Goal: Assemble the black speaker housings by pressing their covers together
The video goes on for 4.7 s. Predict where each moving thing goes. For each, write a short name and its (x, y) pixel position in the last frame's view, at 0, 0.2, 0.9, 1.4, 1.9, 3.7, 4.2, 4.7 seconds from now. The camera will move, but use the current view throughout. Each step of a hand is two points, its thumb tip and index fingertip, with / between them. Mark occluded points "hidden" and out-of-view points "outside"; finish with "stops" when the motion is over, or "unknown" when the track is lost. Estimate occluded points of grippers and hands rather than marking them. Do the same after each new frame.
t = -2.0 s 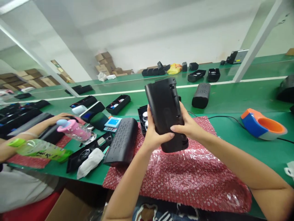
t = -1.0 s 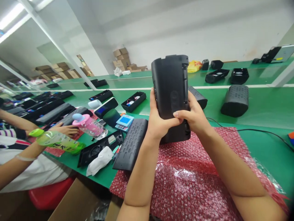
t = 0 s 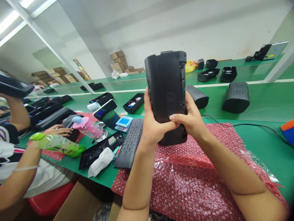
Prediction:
black speaker housing: (167, 98) (166, 97) (167, 97) (167, 97) (168, 98) (192, 76) (182, 96) (190, 95)
right hand: (169, 116)/(174, 91) (169, 116)/(174, 91) (170, 116)/(175, 89) (170, 116)/(175, 89) (172, 111)/(174, 92) (207, 74)/(193, 87) (179, 89)/(180, 90) (168, 121)/(168, 123)

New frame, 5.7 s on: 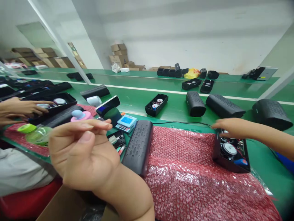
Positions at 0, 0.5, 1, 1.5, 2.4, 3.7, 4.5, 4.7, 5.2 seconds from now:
black speaker housing: (138, 147) (138, 147) (138, 147) (138, 147) (142, 151) (203, 116) (203, 118) stops
open black speaker base with drivers: (231, 150) (232, 144) stops
open black speaker base with drivers: (157, 104) (157, 104) (180, 110) (188, 121) (203, 141) hidden hidden hidden hidden
left hand: (97, 137)/(86, 128) (95, 134)/(92, 124) unknown
right hand: (215, 132)/(211, 131) (152, 111)/(155, 109) (177, 117)/(181, 115) unknown

